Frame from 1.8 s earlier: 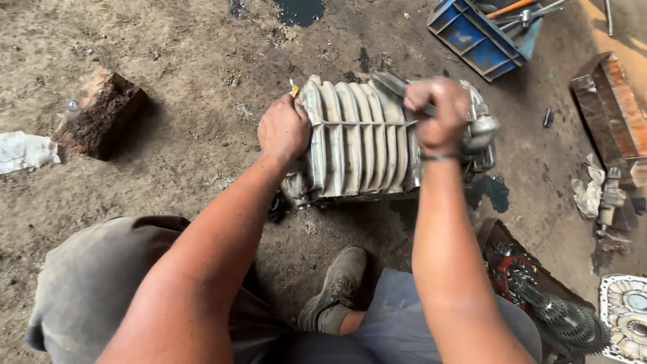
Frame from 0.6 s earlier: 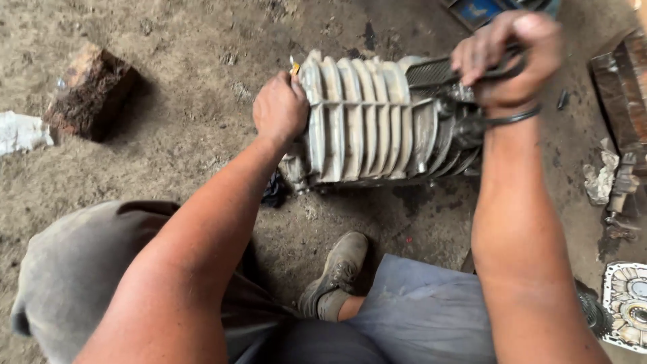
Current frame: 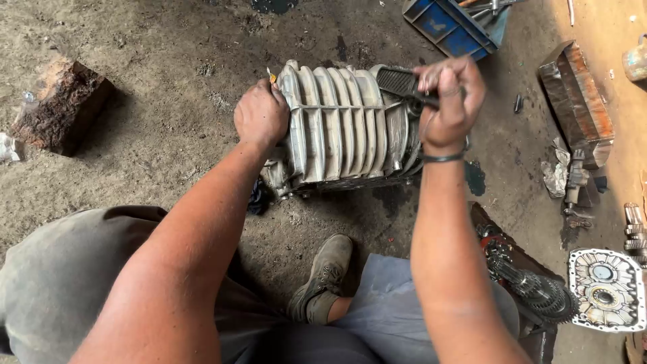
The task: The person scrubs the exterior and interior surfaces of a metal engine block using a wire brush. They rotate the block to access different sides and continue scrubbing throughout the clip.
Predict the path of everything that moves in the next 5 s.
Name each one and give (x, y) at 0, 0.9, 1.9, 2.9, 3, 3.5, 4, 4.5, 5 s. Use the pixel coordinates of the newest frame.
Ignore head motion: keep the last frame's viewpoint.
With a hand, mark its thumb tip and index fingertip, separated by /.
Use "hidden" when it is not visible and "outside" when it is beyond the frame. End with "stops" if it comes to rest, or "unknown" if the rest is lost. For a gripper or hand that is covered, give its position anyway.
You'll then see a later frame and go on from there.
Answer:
dark wire brush: (412, 85) (424, 91) (390, 86) (395, 89) (397, 96) (412, 94) (414, 96) (431, 47) (408, 75)
left hand: (274, 84)/(270, 93) (272, 84)/(268, 89) (323, 91)/(300, 73) (354, 116)/(336, 82) (354, 115)/(335, 82) (350, 112)/(338, 86) stops
right hand: (450, 74)/(439, 82) (489, 67)/(472, 98) (415, 115)/(401, 109) (415, 132)/(413, 106) (415, 135)/(415, 109) (438, 118)/(434, 100) (438, 115)/(432, 97) (461, 63)/(459, 46) (425, 116)/(426, 71)

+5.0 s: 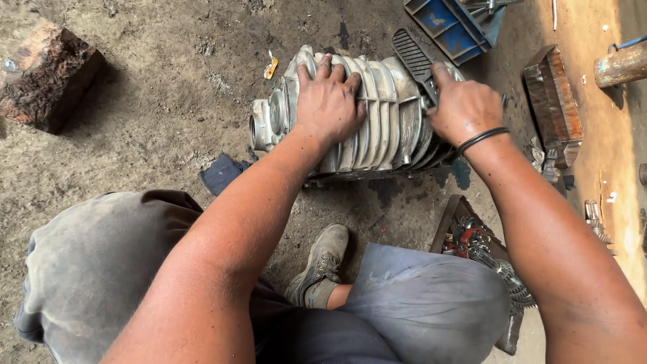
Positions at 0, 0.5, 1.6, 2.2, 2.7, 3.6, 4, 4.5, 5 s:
dark wire brush: (421, 69) (402, 70) (409, 73) (413, 69) (407, 66) (398, 58) (438, 65) (393, 57) (393, 48)
right hand: (435, 109)/(438, 65) (423, 105)/(414, 68) (409, 92)/(418, 88) (442, 99)/(424, 74) (421, 105)/(417, 77) (396, 81)/(401, 64) (459, 89)/(458, 72) (401, 76)/(401, 59) (402, 66)/(402, 59)

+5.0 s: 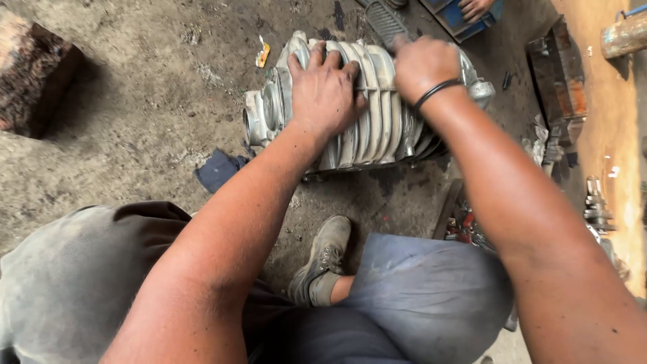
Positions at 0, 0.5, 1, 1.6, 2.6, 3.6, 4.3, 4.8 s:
dark wire brush: (392, 32) (410, 144) (411, 170) (420, 157) (409, 171) (402, 153) (397, 143) (395, 147)
left hand: (360, 101)/(351, 69) (361, 103)/(350, 67) (362, 101)/(357, 65) (360, 100)/(355, 63) (356, 93)/(346, 56) (349, 97)/(344, 71) (346, 95)/(348, 83) (341, 99)/(341, 82)
right hand: (401, 51)/(401, 44) (391, 194)/(406, 154) (393, 224)/(409, 179) (405, 212)/(411, 166) (399, 230)/(404, 176) (390, 187)/(392, 188) (387, 177)/(394, 183) (389, 179)/(397, 185)

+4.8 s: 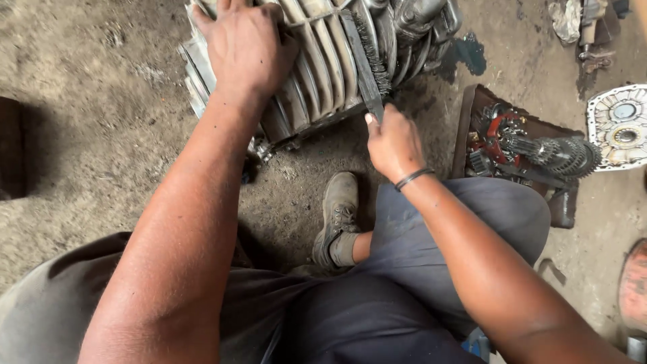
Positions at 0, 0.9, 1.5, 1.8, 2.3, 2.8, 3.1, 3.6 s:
dark wire brush: (368, 77) (379, 110) (366, 78) (374, 97) (369, 72) (363, 78) (417, 123) (384, 100)
left hand: (280, 39)/(274, 17) (273, 40)/(264, 7) (256, 43)/(268, 6) (273, 45)/(268, 22) (277, 43)/(272, 26) (275, 40)/(269, 20) (272, 35)/(266, 22) (268, 34)/(261, 21)
right hand: (370, 117)/(383, 121) (374, 140)/(384, 141) (366, 115)/(374, 130) (365, 138)/(367, 148) (370, 116)/(377, 131) (364, 117)/(375, 129) (406, 168)/(419, 175) (395, 133)/(382, 127)

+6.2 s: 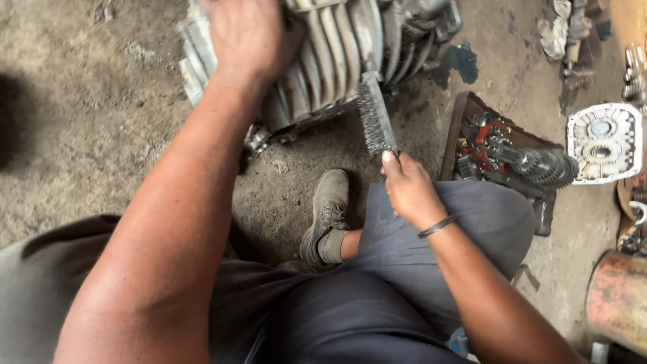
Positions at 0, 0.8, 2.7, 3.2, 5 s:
ribbed metal engine block: (323, 53) (323, 53) (317, 75) (329, 83) (346, 110)
dark wire brush: (380, 123) (404, 123) hidden hidden hidden
left hand: (287, 22)/(278, 0) (291, 14)/outside (378, 10)/(363, 21) (366, 1)/(349, 5) outside
right hand: (388, 159)/(388, 177) (405, 147)/(413, 156) unknown

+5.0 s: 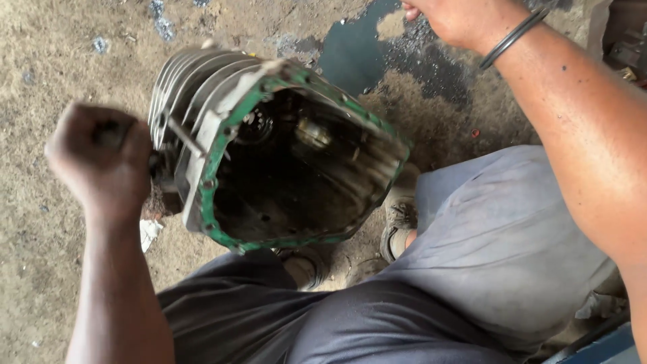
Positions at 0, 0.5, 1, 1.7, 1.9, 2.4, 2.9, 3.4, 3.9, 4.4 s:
ribbed metal engine block: (275, 152) (205, 130) (185, 130) (218, 157) (202, 149) stops
dark wire brush: hidden hidden hidden outside (354, 10) outside (200, 63) (199, 89) (198, 76) (241, 108)
left hand: (125, 128)/(127, 128) (114, 13)/(101, 25) (63, 21)/(54, 30) (59, 114)/(55, 120) (49, 134)/(46, 141) (105, 180)/(82, 179) (103, 146)/(105, 161) (110, 132)/(109, 152) (108, 133)/(116, 150) (97, 135)/(96, 153)

